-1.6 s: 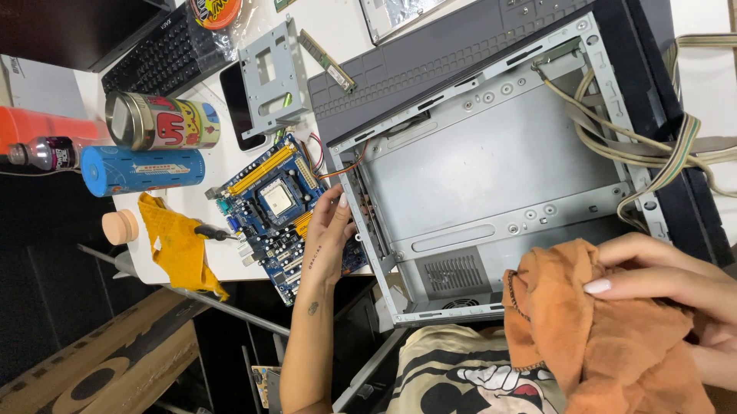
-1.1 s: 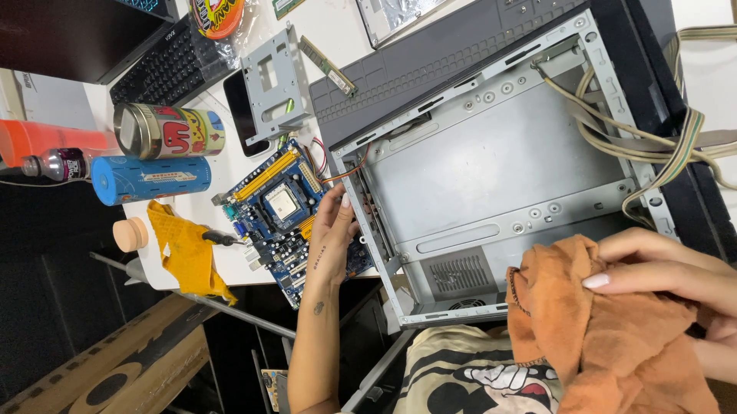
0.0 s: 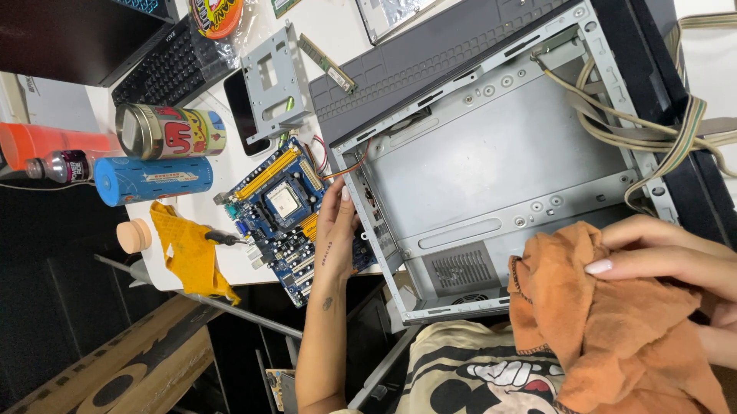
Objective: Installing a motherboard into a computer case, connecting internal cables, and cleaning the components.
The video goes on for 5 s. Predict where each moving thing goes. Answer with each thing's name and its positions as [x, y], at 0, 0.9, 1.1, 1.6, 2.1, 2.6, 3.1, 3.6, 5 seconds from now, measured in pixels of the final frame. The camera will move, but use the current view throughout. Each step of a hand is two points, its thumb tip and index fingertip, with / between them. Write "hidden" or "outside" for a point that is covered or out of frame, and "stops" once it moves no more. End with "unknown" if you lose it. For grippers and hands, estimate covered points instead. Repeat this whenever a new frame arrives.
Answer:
orange cloth: [603, 319] [609, 319] [612, 321] [605, 306] [587, 225] [442, 284] [270, 291] [284, 297] [310, 317]
metal I/O shield plate: [370, 208] [365, 208] [347, 212] [321, 246] [308, 277] [300, 307] [302, 316] [293, 327] [273, 337]
left hand: [345, 195]/[344, 177] [344, 194]/[352, 197] [332, 198]/[341, 207] [295, 237]/[309, 241] [289, 270]/[309, 258] [285, 304]/[290, 283] [283, 313]/[304, 287] [270, 323]/[298, 299] [249, 334]/[265, 305]
right hand: [636, 335]/[595, 271] [638, 334]/[596, 270] [641, 326]/[598, 267] [627, 299]/[602, 242] [509, 263]/[507, 272] [452, 276]/[438, 256] [269, 318]/[243, 299] [268, 324]/[238, 311] [288, 371]/[268, 352]

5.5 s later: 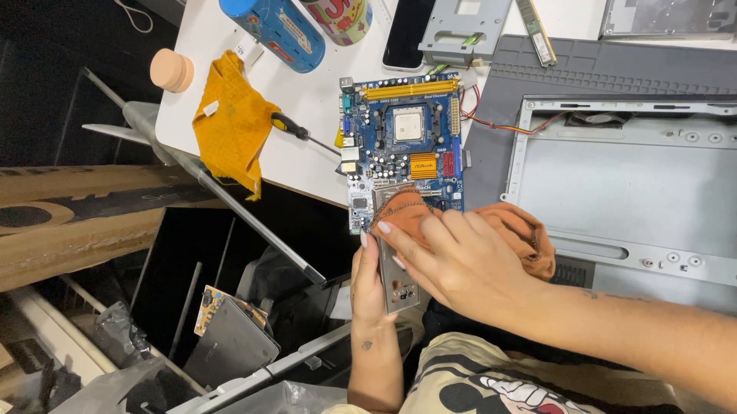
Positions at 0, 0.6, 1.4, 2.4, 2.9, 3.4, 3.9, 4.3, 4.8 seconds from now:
orange cloth: [472, 228] [478, 252] [486, 275] [480, 261] [445, 219] [445, 226] [461, 260] [430, 215] [455, 265]
metal I/O shield plate: [397, 248] [388, 243] [375, 233] [384, 241] [385, 240] [390, 237] [368, 231] [396, 241] [377, 225]
left hand: [365, 230]/[399, 215] [360, 228]/[401, 223] [343, 219]/[397, 212] [343, 233]/[416, 212] [367, 240]/[377, 200] [374, 236]/[381, 198] [349, 233]/[363, 193] [380, 236]/[384, 195] [364, 233]/[367, 190]
right hand: [402, 261]/[385, 226] [410, 277]/[384, 255] [427, 313]/[391, 294] [394, 313]/[386, 261] [415, 240]/[403, 189] [396, 250]/[394, 202] [406, 305]/[389, 258] [403, 222]/[392, 172] [409, 283]/[396, 235]

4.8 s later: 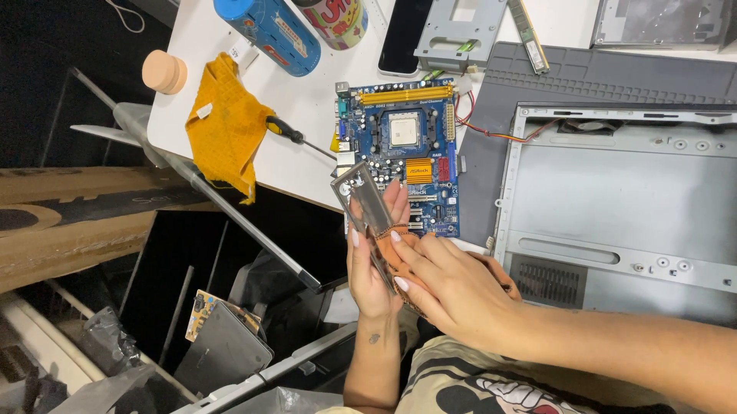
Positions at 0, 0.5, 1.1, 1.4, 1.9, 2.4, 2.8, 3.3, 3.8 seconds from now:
orange cloth: [449, 265] [434, 225] [446, 228] [465, 257] [447, 235] [455, 266] [457, 278] [451, 257] [446, 294]
metal I/O shield plate: [372, 225] [395, 240] [402, 238] [391, 229] [388, 236] [369, 228] [345, 231] [348, 225] [345, 243]
left hand: [359, 233]/[362, 190] [386, 238]/[393, 200] [385, 246]/[398, 211] [372, 237]/[400, 202] [367, 233]/[384, 199] [346, 232]/[368, 195] [323, 236]/[337, 198] [329, 237]/[341, 194] [330, 259]/[341, 213]
right hand: [404, 283]/[391, 235] [407, 228]/[398, 183] [401, 251]/[385, 201] [401, 286]/[388, 246] [417, 253]/[392, 210] [397, 300]/[380, 259] [405, 326]/[381, 291] [403, 291]/[384, 250] [407, 304]/[386, 275]

